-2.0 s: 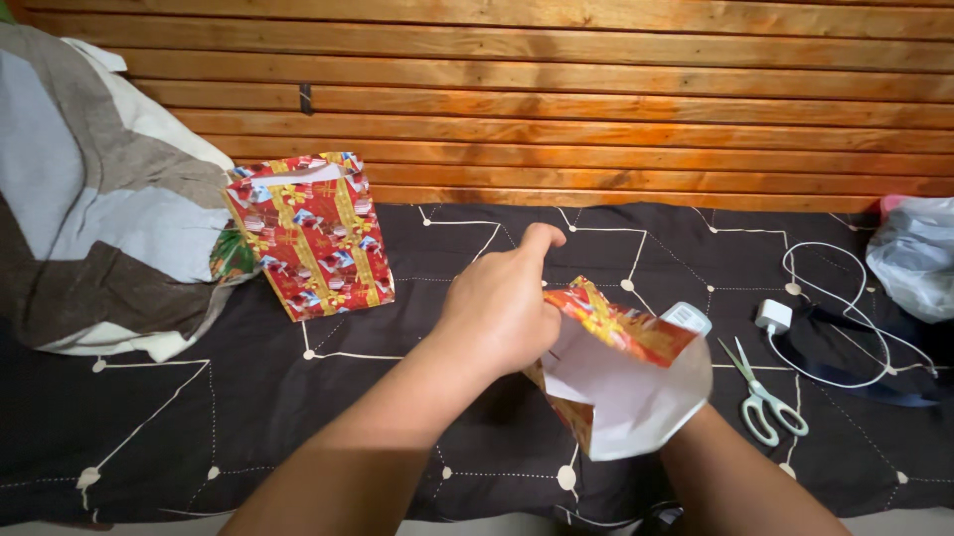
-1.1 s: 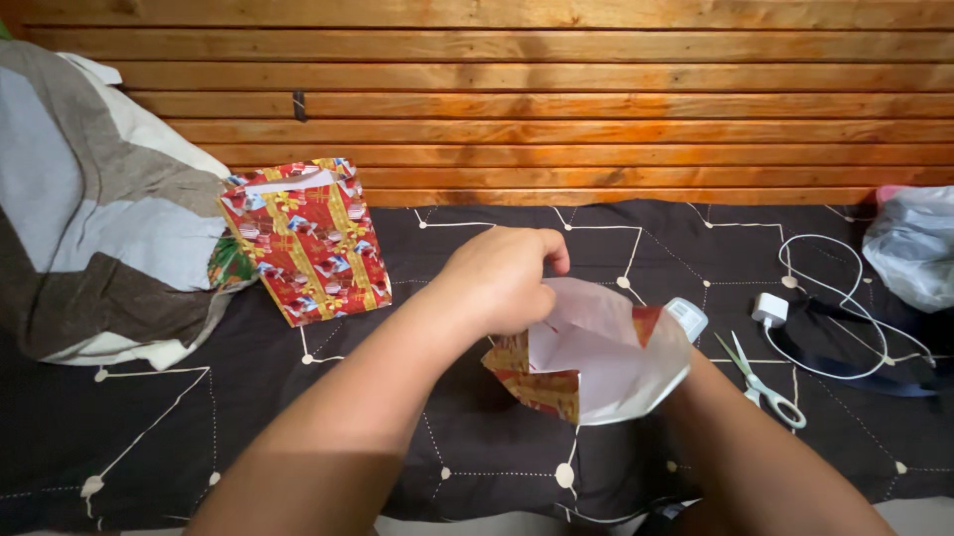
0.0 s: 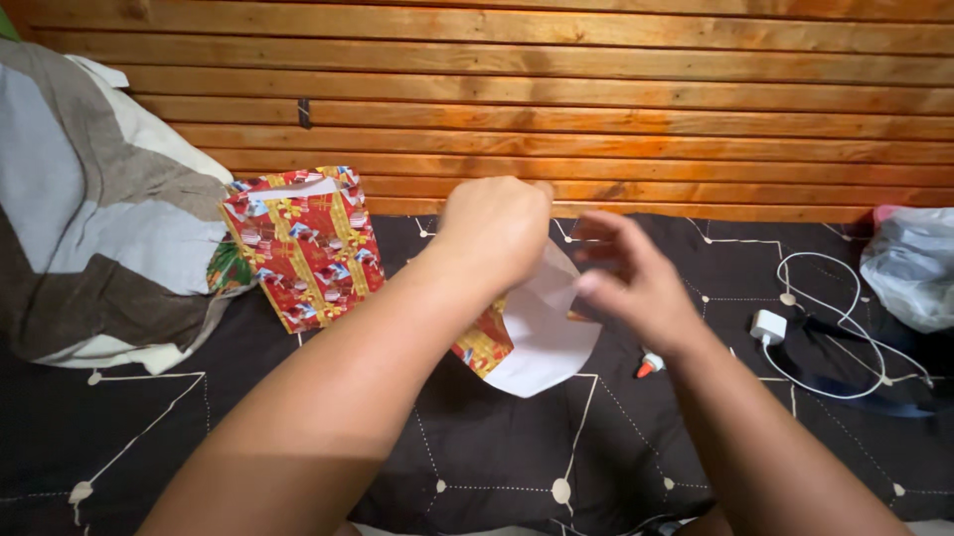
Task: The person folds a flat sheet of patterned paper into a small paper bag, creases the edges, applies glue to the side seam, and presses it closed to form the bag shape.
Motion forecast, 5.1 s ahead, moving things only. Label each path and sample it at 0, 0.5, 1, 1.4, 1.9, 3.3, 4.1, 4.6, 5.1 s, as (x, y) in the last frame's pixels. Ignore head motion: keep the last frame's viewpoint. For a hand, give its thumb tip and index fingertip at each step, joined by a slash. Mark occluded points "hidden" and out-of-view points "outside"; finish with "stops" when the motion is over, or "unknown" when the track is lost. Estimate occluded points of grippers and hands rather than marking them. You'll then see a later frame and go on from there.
red and gold patterned paper bag: (525, 320) (526, 290) (533, 285) (531, 287) (552, 280) (543, 309) (543, 328) (546, 324) (540, 262)
left hand: (523, 228)/(529, 213) (486, 249)/(490, 231) (482, 241)/(476, 224) (473, 237)/(454, 227) (486, 236)/(478, 181) (484, 198)/(458, 181) (501, 294)/(492, 274) (492, 266)/(481, 258) (489, 188)/(491, 180)
right hand: (584, 282)/(590, 226) (572, 279)/(579, 259) (575, 277)/(584, 262) (576, 276)/(586, 260) (615, 243)/(620, 222) (653, 213)/(642, 206) (626, 284)/(629, 271) (624, 265)/(630, 252) (626, 199)/(629, 191)

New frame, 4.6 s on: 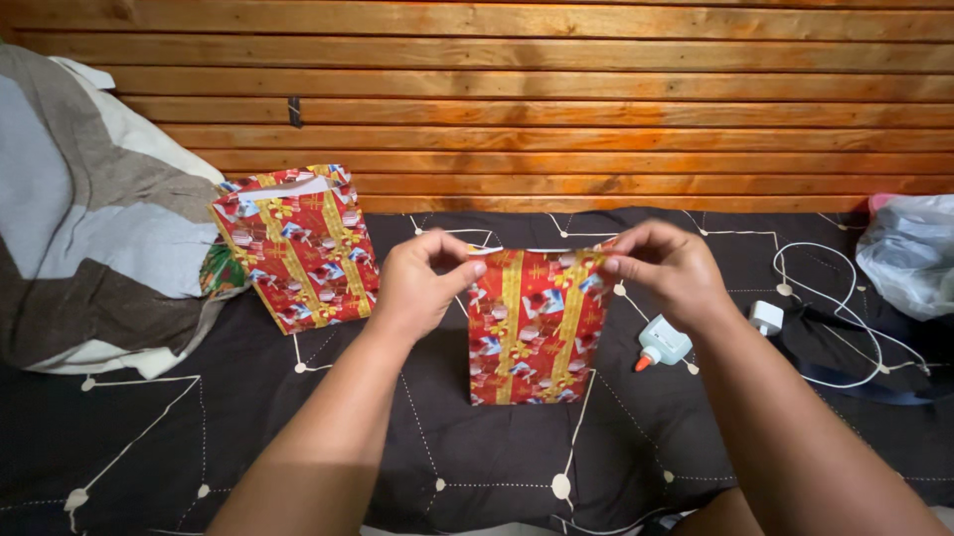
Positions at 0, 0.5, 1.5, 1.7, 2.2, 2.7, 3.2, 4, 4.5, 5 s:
red and gold patterned paper bag: (537, 323) (529, 262) (513, 314) (512, 318) (515, 315) stops
left hand: (481, 267)/(470, 259) (476, 190)/(478, 181) (470, 400)/(477, 388) (479, 401)/(481, 396) (479, 398)/(478, 394) (477, 393)/(470, 395) (484, 395)/(476, 386) (507, 397)/(508, 397) (498, 384)/(487, 379) (488, 386)/(479, 377)
right hand: (612, 263)/(618, 250) (612, 198)/(615, 190) (572, 393)/(572, 385) (569, 397)/(561, 381) (570, 399)/(566, 388) (572, 395)/(575, 391) (569, 391)/(580, 395) (567, 398)/(564, 386) (570, 390)/(578, 387) (569, 389)/(583, 394)

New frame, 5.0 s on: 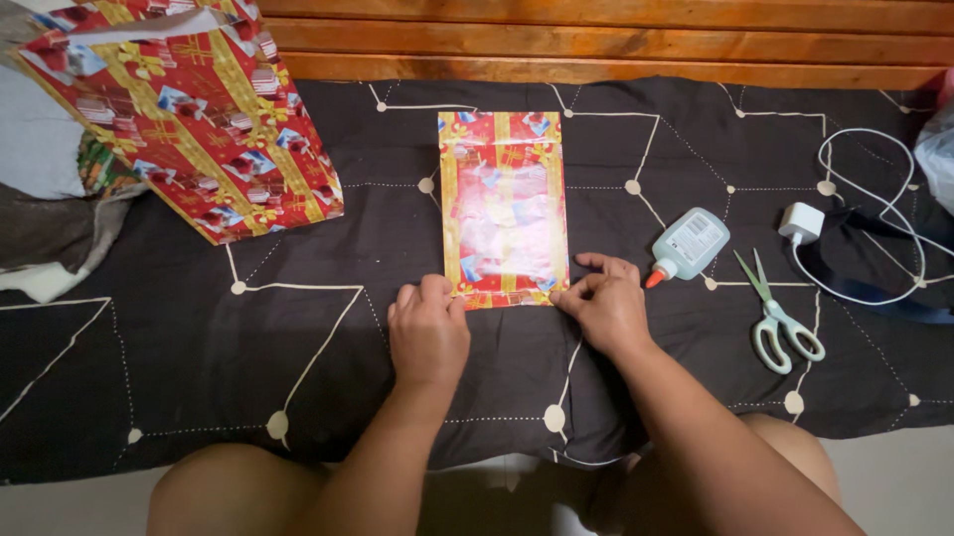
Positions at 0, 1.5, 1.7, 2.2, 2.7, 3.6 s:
red and gold patterned paper bag: (504, 210) (496, 188) (511, 166) (531, 327) (524, 265) (543, 271)
left hand: (461, 299)/(451, 290) (525, 279)/(523, 276) (549, 223)/(540, 211) (589, 161)/(573, 163) (518, 182)/(509, 186) (487, 211)/(471, 213)
right hand: (556, 299)/(572, 304) (536, 286)/(532, 264) (565, 229)/(560, 206) (594, 168)/(599, 153) (654, 198)/(650, 189) (604, 205)/(609, 192)

